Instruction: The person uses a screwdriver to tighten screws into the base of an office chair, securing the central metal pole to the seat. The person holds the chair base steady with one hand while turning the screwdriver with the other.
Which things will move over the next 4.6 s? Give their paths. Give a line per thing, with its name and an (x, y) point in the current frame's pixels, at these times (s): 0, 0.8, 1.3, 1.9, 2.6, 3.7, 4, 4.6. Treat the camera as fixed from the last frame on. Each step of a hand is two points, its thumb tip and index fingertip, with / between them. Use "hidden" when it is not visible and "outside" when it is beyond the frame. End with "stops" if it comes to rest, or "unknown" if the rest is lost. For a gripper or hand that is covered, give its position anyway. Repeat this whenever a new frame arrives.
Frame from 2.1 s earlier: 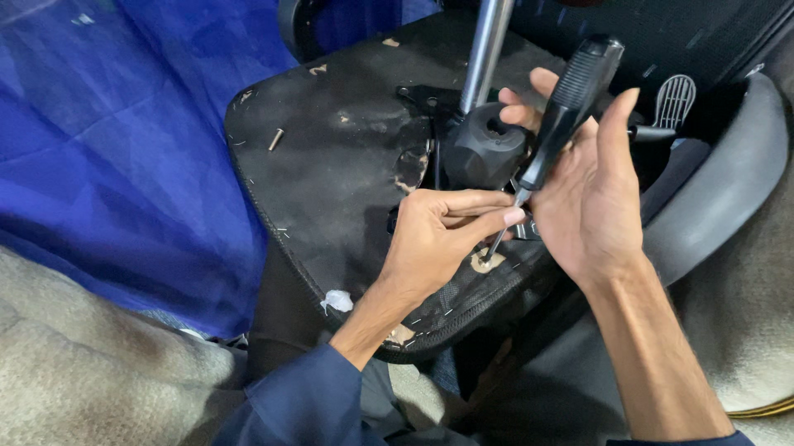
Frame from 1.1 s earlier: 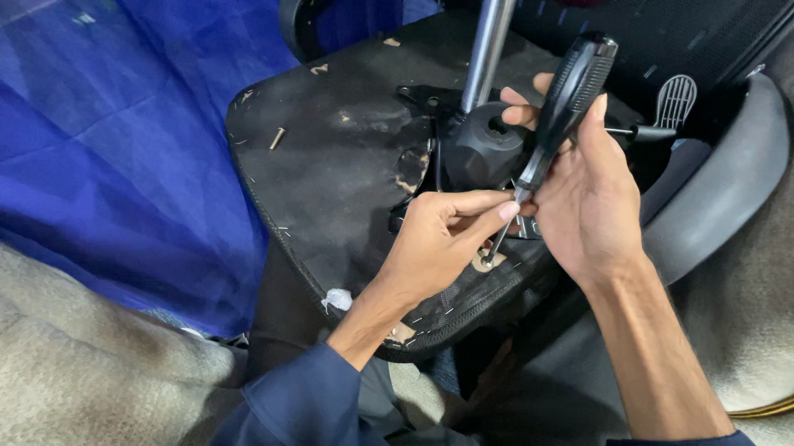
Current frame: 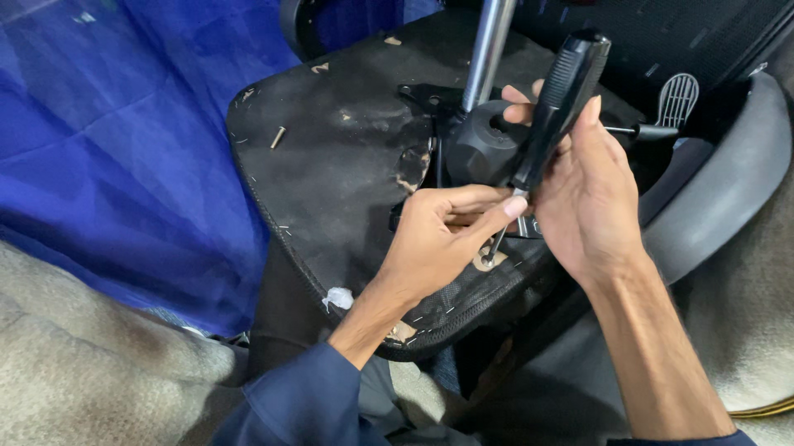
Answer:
right hand: (600, 101)/(533, 91) (614, 105)/(531, 80) (601, 103)/(530, 83) (596, 106)/(530, 91) (624, 100)/(546, 75) (616, 103)/(532, 88) (599, 109)/(537, 96) (601, 108)/(535, 90)

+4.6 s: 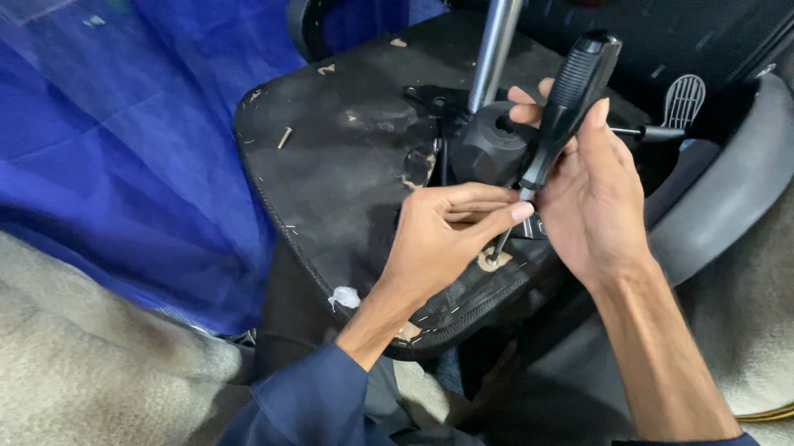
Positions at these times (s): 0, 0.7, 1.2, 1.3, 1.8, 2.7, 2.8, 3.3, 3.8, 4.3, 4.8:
left hand: (519, 216)/(518, 199) (523, 204)/(534, 193) (527, 205)/(538, 190) (520, 205)/(529, 193) (520, 205)/(532, 194) (520, 207)/(530, 197) (516, 208)/(528, 203) (517, 205)/(531, 199) (517, 209)/(534, 207) (510, 207)/(524, 192) (518, 220)/(529, 195)
right hand: (608, 105)/(541, 88) (617, 102)/(539, 89) (609, 108)/(539, 86) (617, 105)/(541, 76) (635, 93)/(542, 78) (592, 92)/(577, 51) (593, 83)/(562, 48) (603, 82)/(571, 52) (577, 104)/(550, 82) (593, 87)/(596, 37) (573, 102)/(572, 55)

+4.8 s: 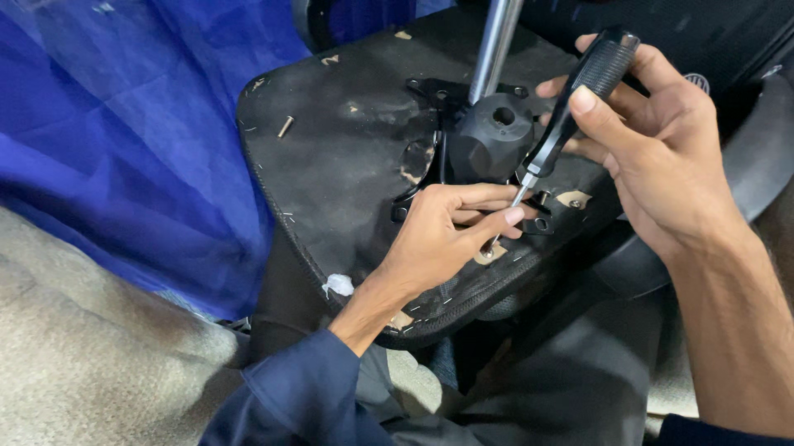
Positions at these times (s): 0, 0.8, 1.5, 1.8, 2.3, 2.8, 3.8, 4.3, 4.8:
black-handled screwdriver: (561, 128) (550, 127) (550, 131) (542, 130) (542, 127) (543, 126) (576, 103) (560, 118) (556, 123)
left hand: (520, 216)/(533, 192) (513, 208)/(529, 191) (525, 220)/(525, 206) (516, 204)/(530, 201) (514, 200)/(526, 198) (516, 202)/(520, 193) (507, 221)/(515, 184) (486, 250)/(504, 195) (493, 252)/(506, 201)
right hand: (580, 97)/(580, 50) (577, 108)/(577, 34) (562, 105)/(559, 57) (583, 104)/(558, 70) (566, 100)/(554, 64) (552, 104)/(542, 80) (606, 52)/(605, 31) (575, 74)/(577, 45) (568, 89)/(577, 52)

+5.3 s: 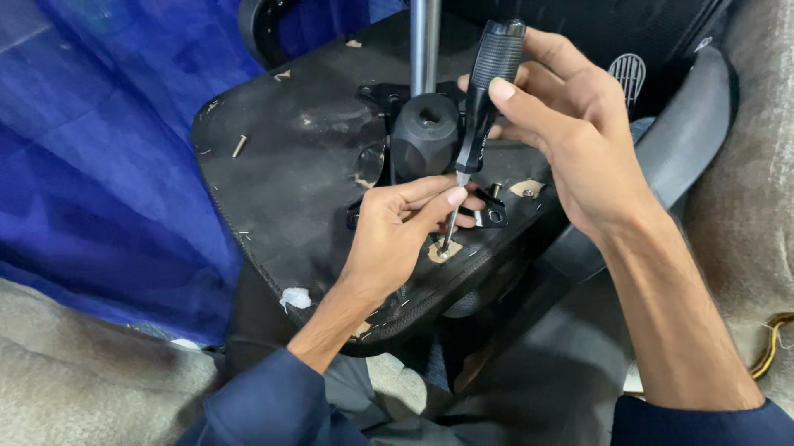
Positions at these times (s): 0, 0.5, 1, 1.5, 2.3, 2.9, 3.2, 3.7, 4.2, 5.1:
black-handled screwdriver: (478, 126) (482, 125) (486, 127) (495, 130) stops
left hand: (460, 191)/(474, 178) (462, 195)/(483, 187) (469, 201)/(479, 185) (470, 205)/(479, 186) (469, 200)/(488, 190) (468, 198)/(486, 192) (475, 201)/(486, 185) (473, 205)/(485, 192) (475, 201)/(488, 198) (474, 202)/(482, 189)
right hand: (497, 89)/(489, 33) (506, 85)/(488, 41) (519, 82)/(497, 55) (514, 88)/(496, 57) (532, 75)/(494, 64) (542, 80)/(501, 71) (533, 83)/(512, 63) (530, 86)/(505, 60) (517, 94)/(495, 68) (525, 89)/(488, 66)

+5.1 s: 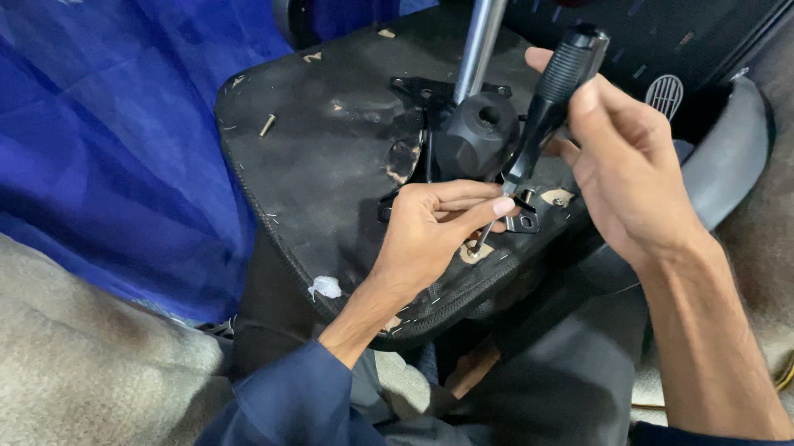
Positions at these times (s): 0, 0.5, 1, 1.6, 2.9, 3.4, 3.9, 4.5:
left hand: (505, 203)/(511, 190) (500, 205)/(507, 190) (503, 200)/(511, 184) (501, 205)/(501, 189) (510, 209)/(506, 208) (512, 209)/(518, 201) (503, 203)/(514, 190) (510, 207)/(517, 196)
right hand: (579, 91)/(538, 65) (571, 96)/(535, 76) (573, 91)/(535, 70) (559, 105)/(536, 76) (556, 121)/(550, 83) (575, 113)/(554, 83) (576, 103)/(548, 82) (553, 115)/(542, 87)

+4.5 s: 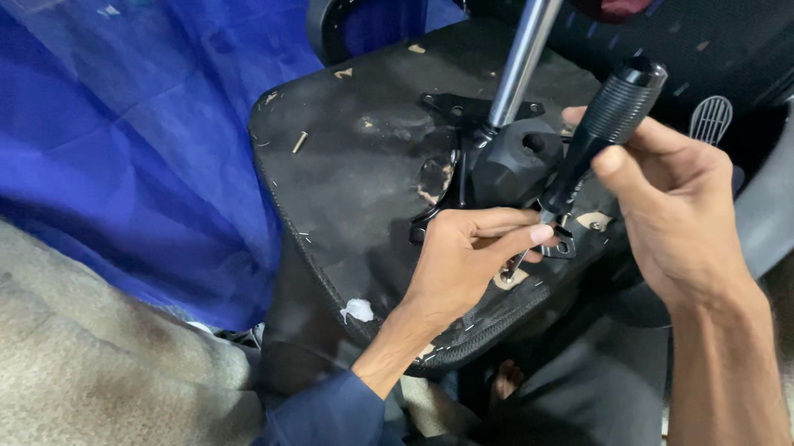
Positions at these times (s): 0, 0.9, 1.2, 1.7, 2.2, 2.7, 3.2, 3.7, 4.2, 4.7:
right hand: (593, 145)/(580, 117) (596, 149)/(587, 114) (626, 139)/(584, 118) (629, 139)/(589, 118) (625, 130)/(591, 114) (624, 129)/(591, 116) (623, 125)/(593, 112) (622, 129)/(595, 105) (620, 130)/(592, 111) (638, 124)/(593, 127)

